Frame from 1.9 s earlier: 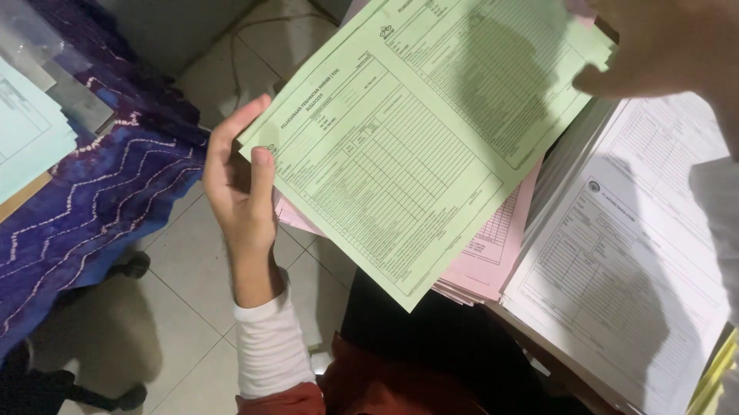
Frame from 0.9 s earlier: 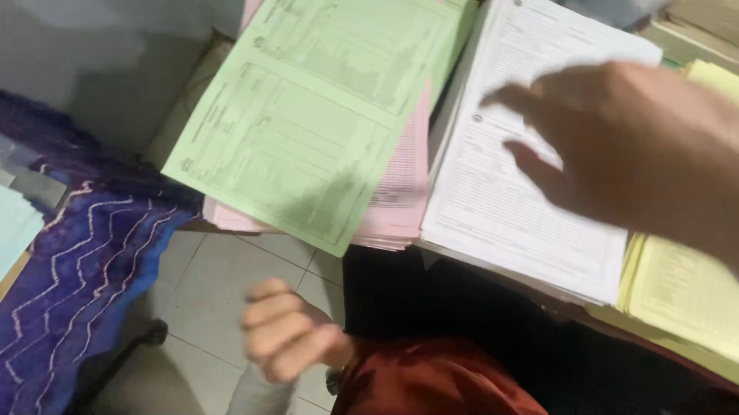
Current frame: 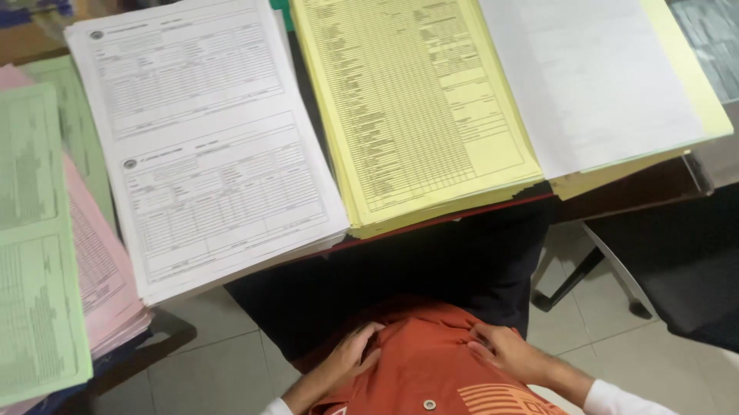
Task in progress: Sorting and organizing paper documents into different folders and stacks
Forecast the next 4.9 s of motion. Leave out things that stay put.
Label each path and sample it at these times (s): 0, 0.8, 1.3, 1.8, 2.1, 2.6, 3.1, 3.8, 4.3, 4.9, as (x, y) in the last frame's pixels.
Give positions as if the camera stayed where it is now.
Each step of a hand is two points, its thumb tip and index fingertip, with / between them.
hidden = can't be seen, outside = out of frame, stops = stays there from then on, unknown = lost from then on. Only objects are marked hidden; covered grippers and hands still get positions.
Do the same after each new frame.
white four-panel form: (589, 75) (589, 75) (600, 46) (618, 45) (630, 44) (261, 113) (188, 137) (196, 130) stops
left hand: (382, 347)/(388, 330) (519, 263)/(530, 254) (628, 194)/(642, 187) (660, 207)/(596, 145) (567, 176)/(561, 145) (202, 256)/(189, 223) (146, 268)/(73, 225) (206, 290)/(137, 214) (200, 272)/(144, 214) (403, 201)/(398, 145)
right hand: (468, 341)/(474, 348) (547, 227)/(555, 230) (652, 118)/(647, 111) unknown

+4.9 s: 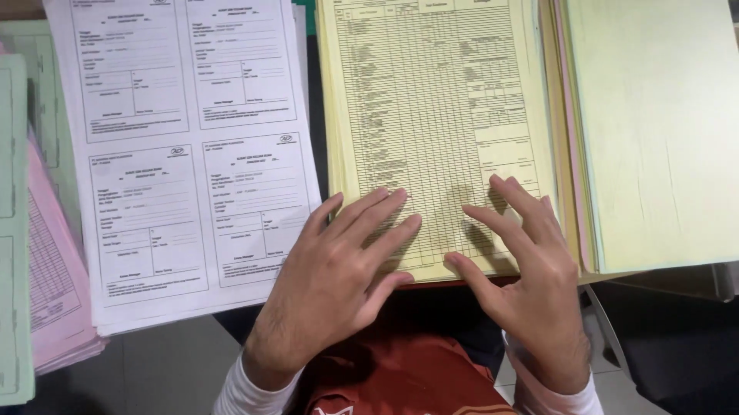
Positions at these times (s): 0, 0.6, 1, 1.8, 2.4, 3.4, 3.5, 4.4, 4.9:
yellow checklist form: (436, 127) (432, 143) (353, 171) (152, 195) (387, 183) (400, 175) stops
yellow ruled table form: (664, 127) (664, 127) (664, 127) (664, 127) (664, 127) (664, 127) (651, 188) outside (653, 230)
left hand: (411, 279)/(418, 217) (436, 273)/(393, 184) (254, 274)/(233, 218) (47, 347)/(2, 318) (311, 332)/(297, 289) (383, 342)/(390, 288) (376, 332)/(389, 288) (380, 346)/(377, 298) outside
right hand: (448, 255)/(465, 212) (558, 273)/(524, 246) (411, 293)/(396, 307) (254, 293)/(248, 303) (541, 310)/(505, 307) (609, 306)/(674, 266) (598, 299)/(641, 264) outside (705, 379)/(695, 374)

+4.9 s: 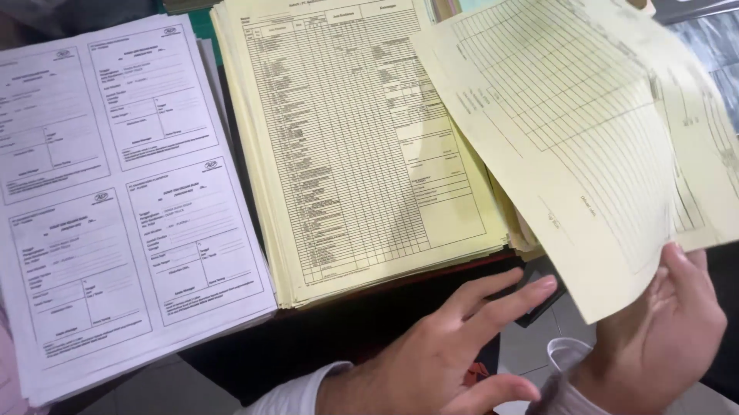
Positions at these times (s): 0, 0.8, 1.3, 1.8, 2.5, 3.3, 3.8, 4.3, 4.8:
yellow ruled table form: (583, 144) (359, 138) (344, 123) (352, 126) stops
green two-panel form: (538, 89) (538, 89) (538, 89) (538, 89) (538, 89) (538, 89) (538, 89) (538, 89) (579, 71)
left hand: (531, 393)/(543, 286) (333, 298)/(320, 264) (315, 151)/(267, 76) (334, 31)/outside (332, 23)/outside (327, 31)/outside (355, 261)/(382, 109) stops
right hand: (640, 248)/(634, 248) (447, 273)/(459, 212) (437, 269)/(431, 189) (437, 272)/(430, 201) (361, 243)/(345, 176) (373, 302)/(377, 210) (384, 287)/(388, 212) (533, 190)/(547, 154) (541, 183)/(548, 150)

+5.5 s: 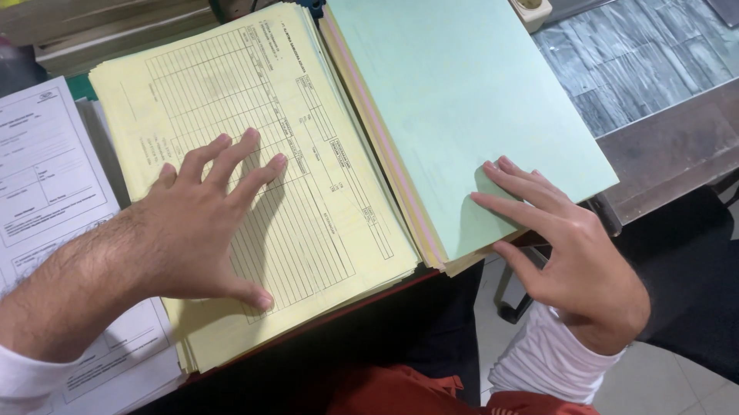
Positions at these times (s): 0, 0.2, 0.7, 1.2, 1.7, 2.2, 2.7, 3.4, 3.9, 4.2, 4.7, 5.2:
green two-panel form: (468, 115) (467, 117) (474, 115) (470, 117) (489, 95) (335, 188) (173, 285) outside outside outside outside outside
left hand: (273, 317)/(282, 156) (273, 316)/(282, 157) (276, 317)/(283, 158) (273, 316)/(285, 158) (276, 314)/(281, 157) (225, 205)/(95, 99) outside outside outside outside outside outside
right hand: (490, 243)/(472, 192) (502, 242)/(474, 204) (517, 225)/(494, 213) (523, 231)/(504, 232) (582, 169)/(601, 203) unknown

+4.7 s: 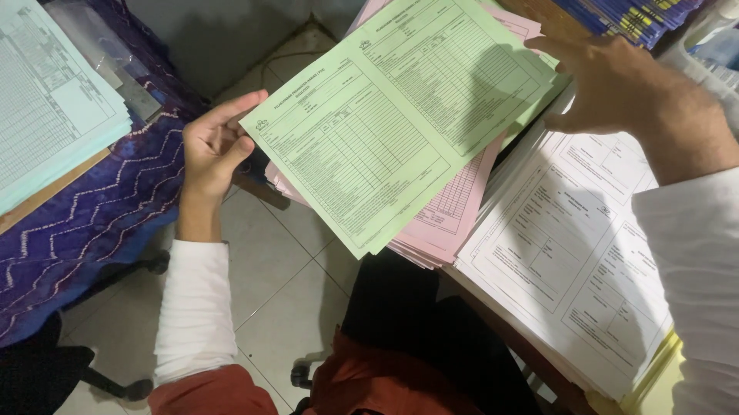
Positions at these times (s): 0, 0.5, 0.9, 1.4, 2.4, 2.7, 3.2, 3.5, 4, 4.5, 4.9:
left hand: (253, 142)/(256, 98) (268, 144)/(263, 103) (264, 146)/(262, 100) (263, 144)/(264, 101) (559, 360)/(577, 340) outside outside outside outside outside outside
right hand: (552, 124)/(528, 37) (539, 108)/(528, 40) (536, 110)/(524, 44) (545, 106)/(524, 42) (664, 340)/(576, 300) outside outside outside outside outside outside

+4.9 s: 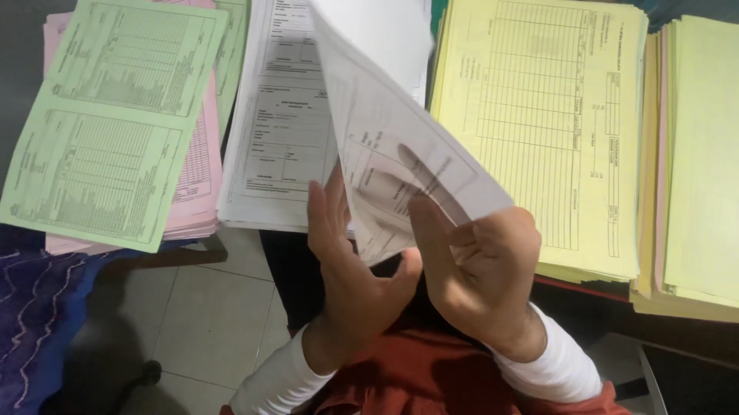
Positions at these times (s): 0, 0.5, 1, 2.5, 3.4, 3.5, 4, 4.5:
white four-panel form: (393, 127) (328, 115) (303, 95) (323, 98) stops
left hand: (402, 238)/(315, 191) (269, 219)/(311, 178) (239, 211)/(257, 198) (246, 227)/(255, 149) (283, 121)/(246, 73) (283, 123)/(244, 69) (352, 196)/(325, 171) (530, 265)/(520, 226)
right hand: (422, 204)/(424, 157) (419, 222)/(467, 163) (388, 225)/(411, 176) (359, 210)/(390, 138) (402, 144)/(384, 113) (401, 156)/(388, 115) (498, 221)/(500, 175) unknown

